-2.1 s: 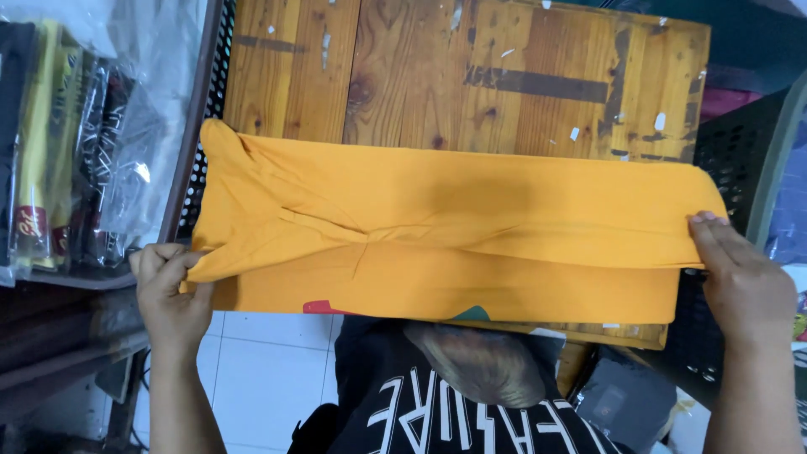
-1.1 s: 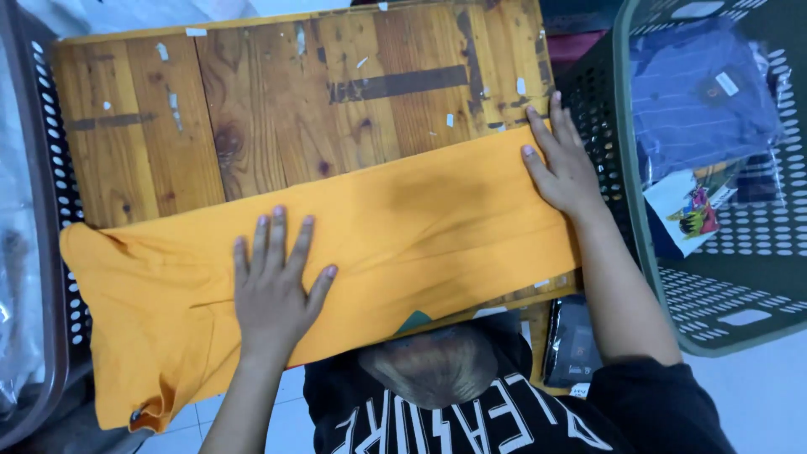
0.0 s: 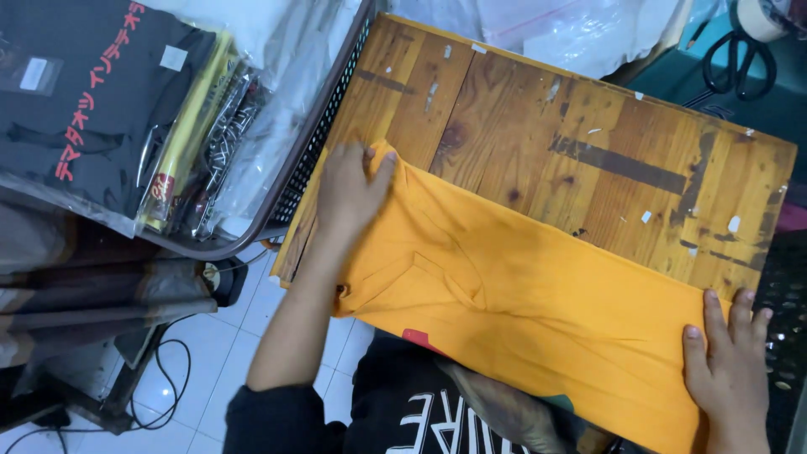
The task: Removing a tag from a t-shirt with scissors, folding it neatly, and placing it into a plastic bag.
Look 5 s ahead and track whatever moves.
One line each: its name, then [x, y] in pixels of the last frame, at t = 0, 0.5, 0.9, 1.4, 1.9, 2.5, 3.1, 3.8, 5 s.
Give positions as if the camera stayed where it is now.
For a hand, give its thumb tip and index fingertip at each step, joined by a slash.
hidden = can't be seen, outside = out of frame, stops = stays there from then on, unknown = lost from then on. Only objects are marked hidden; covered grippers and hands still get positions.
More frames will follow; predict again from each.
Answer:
orange printed t-shirt: [523, 303] [522, 299] [521, 301] [521, 302] [519, 300] [513, 302] [512, 298] [511, 297] [506, 284]
left hand: [394, 159]/[372, 170] [364, 170]/[350, 173] [339, 169]/[357, 138] [363, 157]/[365, 151] [359, 145]/[363, 130] [455, 241]/[445, 186] [377, 175]/[366, 147] [356, 138]/[355, 135] [435, 215]/[438, 171]
right hand: [695, 331]/[714, 296] [693, 329]/[713, 294] [692, 328]/[713, 294] [694, 328]/[714, 294] [691, 326]/[713, 294] [669, 307]/[690, 272] [664, 304]/[687, 270] [666, 303]/[687, 271] [764, 317]/[795, 308]

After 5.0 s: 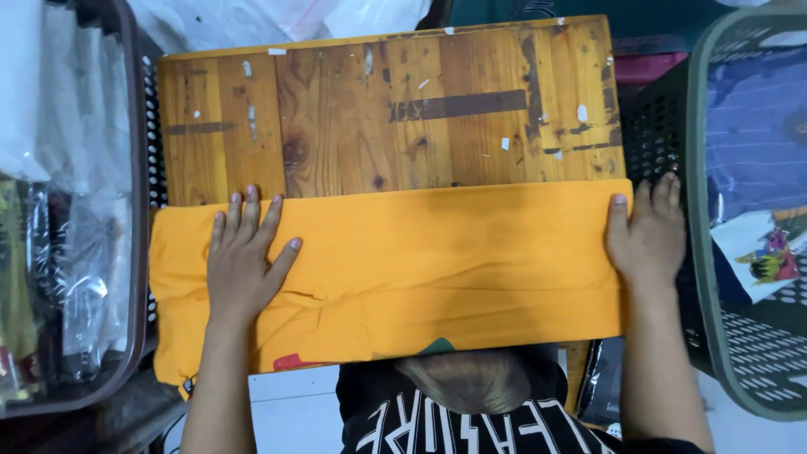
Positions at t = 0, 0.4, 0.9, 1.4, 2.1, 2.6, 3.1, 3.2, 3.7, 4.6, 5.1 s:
orange printed t-shirt: [393, 274] [403, 276] [394, 280] [394, 280] [390, 276] [393, 268] [392, 267] [395, 264] [399, 252] [351, 263] [353, 262]
left hand: [296, 243]/[278, 197] [276, 253]/[256, 208] [248, 270]/[228, 221] [327, 272]/[309, 221] [528, 232]/[536, 185] [531, 232]/[538, 181] [535, 229]/[544, 177] [544, 221]/[553, 167] [298, 321]/[281, 309] [139, 319]/[129, 312] [177, 311]/[62, 281]
right hand: [622, 195]/[648, 172] [441, 247]/[428, 212] [584, 196]/[583, 165] [591, 157]/[595, 168] [543, 173]/[533, 145] [567, 151]/[567, 120] [582, 223]/[587, 183] [586, 209]/[590, 171] [567, 190]/[577, 157] [316, 260]/[316, 250] [307, 265]/[309, 196]

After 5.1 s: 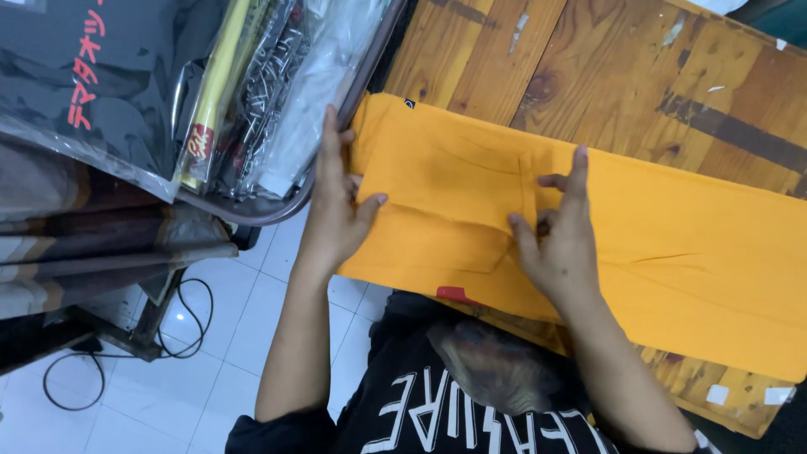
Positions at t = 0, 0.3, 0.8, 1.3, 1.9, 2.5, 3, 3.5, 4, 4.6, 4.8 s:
orange printed t-shirt: [618, 246] [613, 248] [603, 252] [587, 236] [594, 217] [650, 239] [581, 213] [568, 208] stops
left hand: [380, 190]/[316, 105] [372, 218]/[377, 155] [453, 204]/[439, 151] [439, 189]/[421, 131] [455, 159]/[441, 97] [492, 180]/[471, 115] [666, 216]/[614, 169] [672, 206]/[662, 145] [729, 231]/[740, 174] [695, 199]/[677, 141] [695, 201]/[676, 142]
right hand: [518, 213]/[587, 150] [516, 236]/[522, 192] [467, 212]/[470, 165] outside outside outside [674, 329]/[704, 242] [752, 257]/[794, 222] [737, 230]/[774, 195] [698, 201]/[708, 194] [742, 199]/[743, 200]

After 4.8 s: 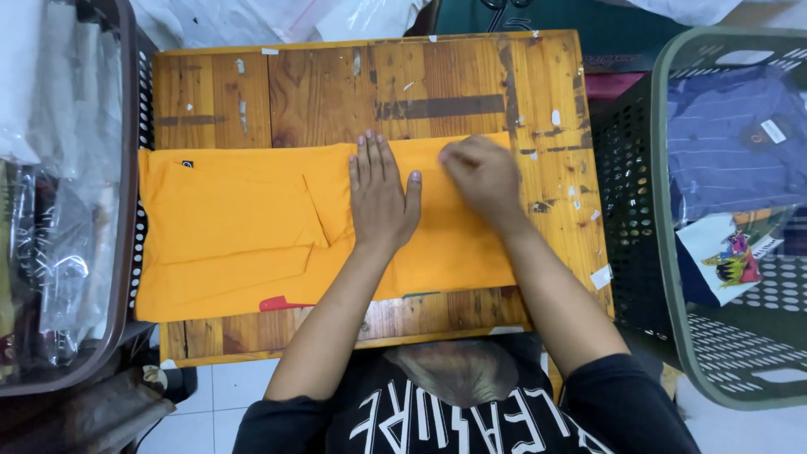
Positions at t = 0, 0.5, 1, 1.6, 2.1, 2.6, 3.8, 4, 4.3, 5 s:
orange printed t-shirt: [328, 224] [331, 221] [330, 222] [523, 250] [417, 223] [408, 227] [418, 214] [413, 213] [408, 218] [404, 237]
left hand: [416, 175]/[383, 140] [469, 271]/[448, 220] [423, 265]/[406, 221] [563, 317]/[560, 254] [374, 207]/[381, 197] [334, 213]/[337, 174] [386, 222]/[377, 179] [359, 232]/[345, 188] [309, 240]/[297, 239] [287, 266]/[291, 248]
right hand: [445, 157]/[444, 158] [485, 220]/[499, 179] [489, 219]/[519, 188] [702, 278]/[704, 229] [450, 260]/[443, 213] [450, 250]/[463, 217] [439, 256]/[480, 202] [417, 281]/[441, 228] [406, 302]/[427, 240] [357, 290]/[333, 265]

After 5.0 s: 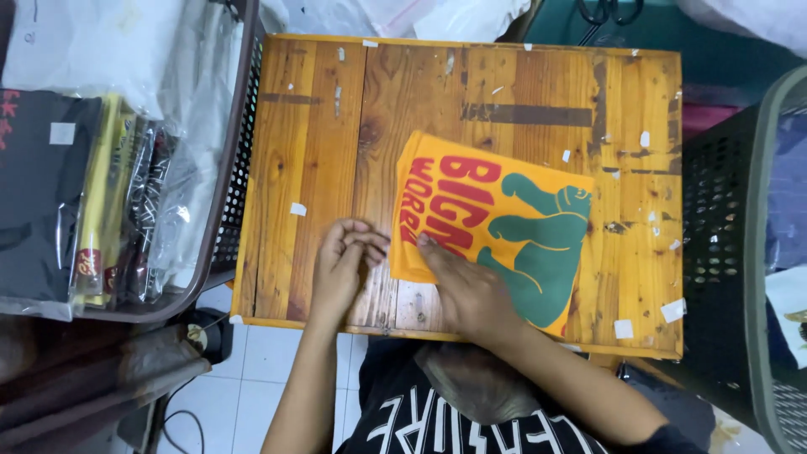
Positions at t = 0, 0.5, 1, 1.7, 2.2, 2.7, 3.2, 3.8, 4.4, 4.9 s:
orange printed t-shirt: [489, 230] [499, 277] [476, 199] stops
clear plastic bag: hidden hidden hidden hidden hidden hidden hidden [160, 132] [433, 109] [395, 151]
left hand: [363, 243]/[368, 227] [368, 244]/[370, 212] [454, 240]/[425, 193] [415, 268]/[401, 222] [460, 167]/[452, 115] [420, 132]/[412, 101] [224, 150]/[166, 121] [116, 160]/[93, 149] [350, 99]/[376, 92] [393, 139]/[408, 105]
right hand: [437, 274]/[418, 247] [613, 245]/[594, 208] [499, 238]/[518, 195] [564, 261]/[591, 226] [475, 151]/[474, 108] [583, 93]/[542, 92] [512, 120]/[500, 122] [485, 139]/[483, 126] [490, 137]/[491, 145] [475, 151]/[472, 156]

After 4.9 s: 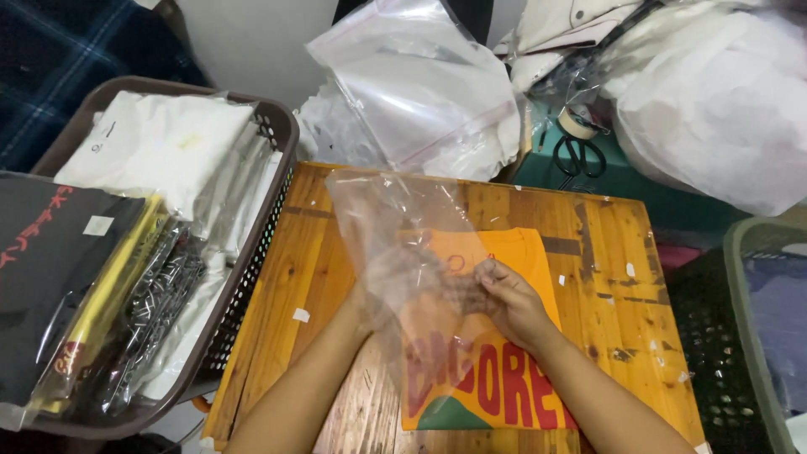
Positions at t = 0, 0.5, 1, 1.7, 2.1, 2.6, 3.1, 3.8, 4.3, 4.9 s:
orange printed t-shirt: [482, 328] [482, 328] [482, 328] [482, 328] [481, 327] [479, 327] [590, 413] [551, 448] [559, 423] [550, 401]
clear plastic bag: [410, 271] [439, 231] [382, 224] [352, 272] [367, 266] [380, 241] [413, 210] [457, 230] [455, 243] [451, 231]
left hand: [409, 260]/[424, 232] [350, 225]/[331, 206] [266, 223]/[222, 219] [381, 367]/[325, 326] [386, 395]/[376, 328] [399, 330]/[383, 271] [429, 337]/[409, 273] [482, 357]/[448, 300] [494, 370]/[460, 306] [496, 389]/[446, 310]
right hand: [485, 276]/[482, 281] [533, 232]/[529, 233] [514, 246]/[518, 228] [441, 286]/[443, 247] [512, 303]/[530, 278] [536, 324]/[559, 290] [647, 400]/[631, 368] [568, 370]/[543, 348] [594, 373]/[590, 344] [585, 330]/[581, 318]

